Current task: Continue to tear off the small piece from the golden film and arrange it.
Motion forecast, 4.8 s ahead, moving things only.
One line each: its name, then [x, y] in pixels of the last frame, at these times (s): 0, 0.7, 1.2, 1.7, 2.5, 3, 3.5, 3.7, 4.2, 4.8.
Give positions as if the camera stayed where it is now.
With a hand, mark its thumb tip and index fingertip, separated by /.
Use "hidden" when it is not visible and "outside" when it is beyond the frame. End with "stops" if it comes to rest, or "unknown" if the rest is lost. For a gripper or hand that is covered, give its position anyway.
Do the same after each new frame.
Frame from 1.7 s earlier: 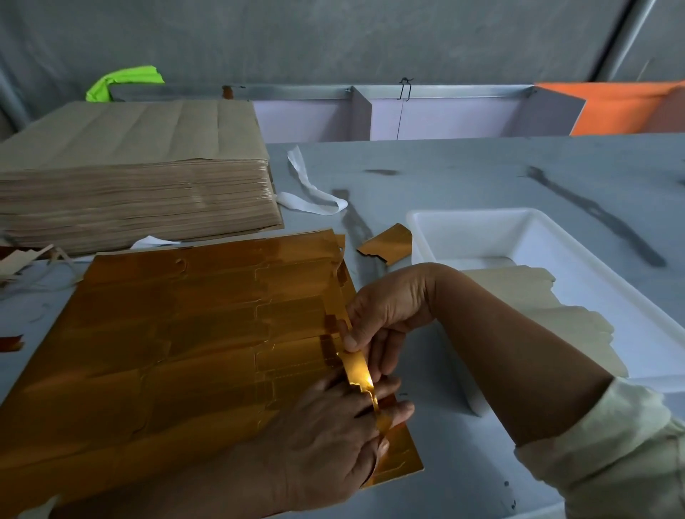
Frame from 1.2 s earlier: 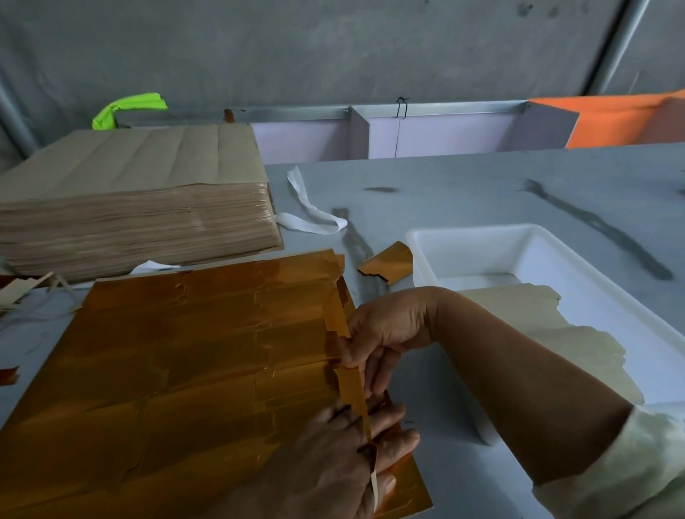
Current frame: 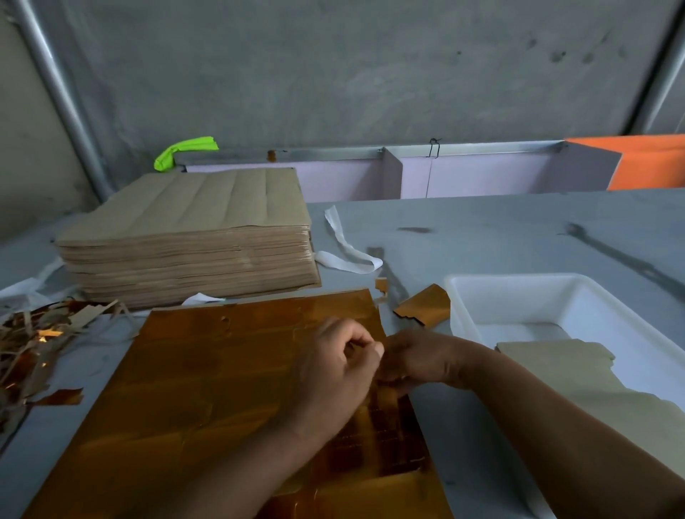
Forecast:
long gold foil edge strip: [377, 362] [363, 345] [251, 319] hidden hidden hidden hidden hidden hidden hidden
left hand: [383, 344]/[377, 348] [368, 319]/[354, 319] [251, 294]/[240, 293] unknown
right hand: [379, 373]/[371, 372] [358, 389]/[364, 380] [359, 388]/[355, 377] unknown

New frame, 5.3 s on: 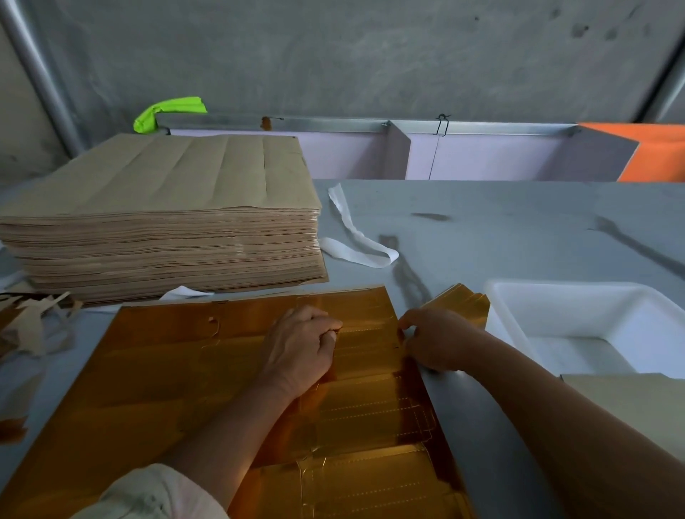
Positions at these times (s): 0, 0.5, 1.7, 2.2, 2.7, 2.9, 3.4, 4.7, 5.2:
gold die-cut piece: [367, 348] [366, 346] [350, 341] [351, 342] [355, 343] [358, 341] [366, 333] [404, 289] [441, 284]
left hand: [332, 325]/[343, 313] [330, 323]/[341, 312] [334, 398]/[298, 308] [336, 403]/[302, 315] stops
right hand: [405, 336]/[398, 328] [404, 336]/[396, 317] [375, 332]/[387, 343] [377, 333]/[381, 341] [383, 337]/[381, 337] [386, 337]/[384, 336] [399, 324]/[397, 325] [436, 296]/[438, 263] [427, 311]/[426, 289]

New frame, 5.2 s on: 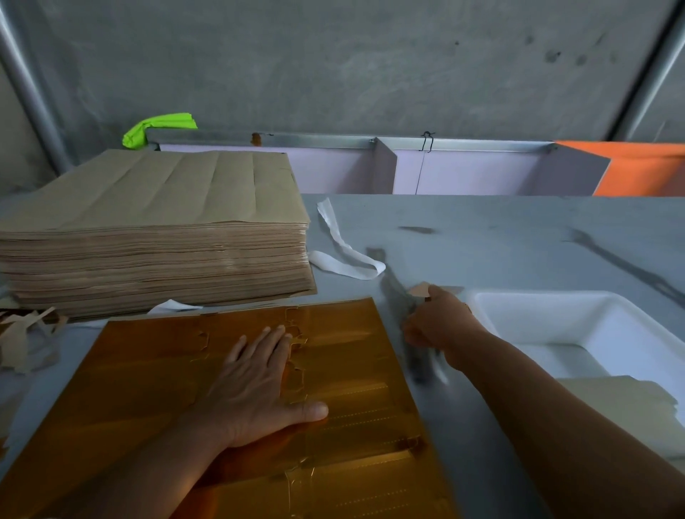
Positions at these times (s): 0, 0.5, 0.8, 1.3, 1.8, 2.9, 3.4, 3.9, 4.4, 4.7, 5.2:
gold die-cut piece: [425, 294] [432, 303] [439, 312] [439, 312] [439, 312] [439, 312] [439, 312] [439, 312] [439, 312] hidden hidden
gold die-cut piece: [359, 412] [359, 412] [359, 412] [357, 422] [356, 418] [361, 419] [360, 419] [368, 412] [379, 382] [379, 341] [425, 306]
left hand: [323, 413]/[290, 329] [324, 411]/[291, 327] [319, 392]/[291, 328] [302, 365]/[301, 321] [318, 443]/[320, 351] [321, 494]/[312, 369] stops
right hand: [413, 320]/[411, 299] [417, 346]/[416, 350] [374, 353]/[366, 357] [372, 380]/[362, 379] [366, 374]/[357, 372] [356, 371]/[359, 370] [355, 366]/[357, 368] [371, 362]/[373, 367] [384, 339]/[383, 344] [405, 313]/[392, 308] [423, 319]/[419, 315]

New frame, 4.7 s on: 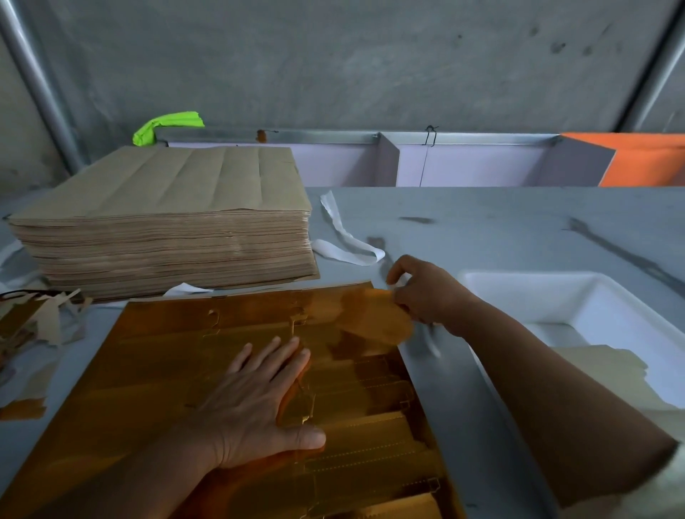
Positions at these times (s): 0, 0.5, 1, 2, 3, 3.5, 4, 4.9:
gold die-cut piece: [375, 315] [418, 285] [404, 295] [422, 298] [422, 298] [422, 298] hidden hidden
gold die-cut piece: [375, 448] [375, 448] [375, 448] [368, 455] [377, 451] [386, 444] [363, 331] [413, 292]
left hand: [320, 444]/[312, 344] [322, 442]/[311, 343] [321, 437]/[310, 343] [303, 388]/[314, 347] outside/[324, 390] outside/[326, 393] outside/[327, 393] [337, 515]/[327, 394]
right hand: [399, 292]/[388, 287] [417, 298]/[414, 296] [406, 308]/[406, 310] [354, 425]/[343, 414] [343, 424]/[349, 421] [360, 413]/[366, 408] [372, 305]/[374, 307] [431, 277]/[437, 261]

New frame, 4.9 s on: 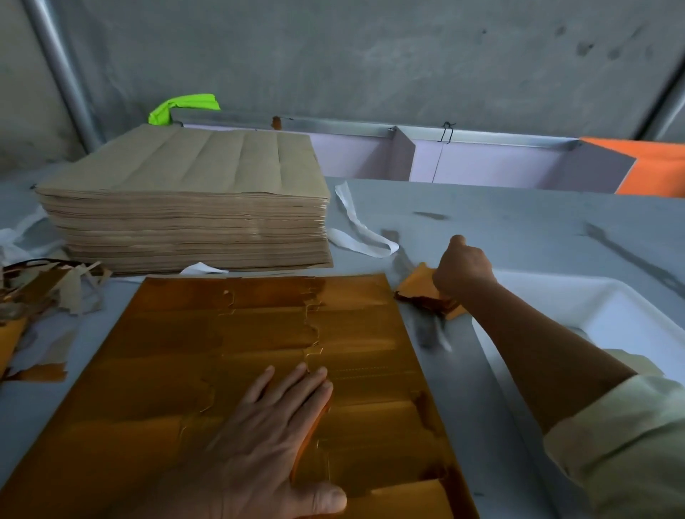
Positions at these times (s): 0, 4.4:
gold die-cut piece: [426, 287] [448, 285]
gold die-cut piece: [398, 503] [388, 360]
left hand: [348, 493]/[339, 379] [379, 448]/[356, 401]
right hand: [447, 272]/[453, 256] [389, 315]/[386, 321]

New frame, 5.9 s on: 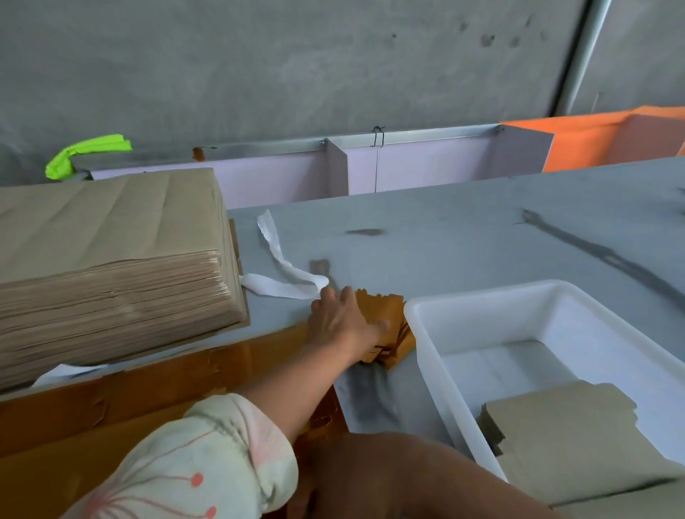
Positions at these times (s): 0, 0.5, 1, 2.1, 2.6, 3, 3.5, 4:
thin jagged gold foil scrap: hidden hidden hidden [215, 369] [235, 360] [227, 366] [245, 387] [188, 482]

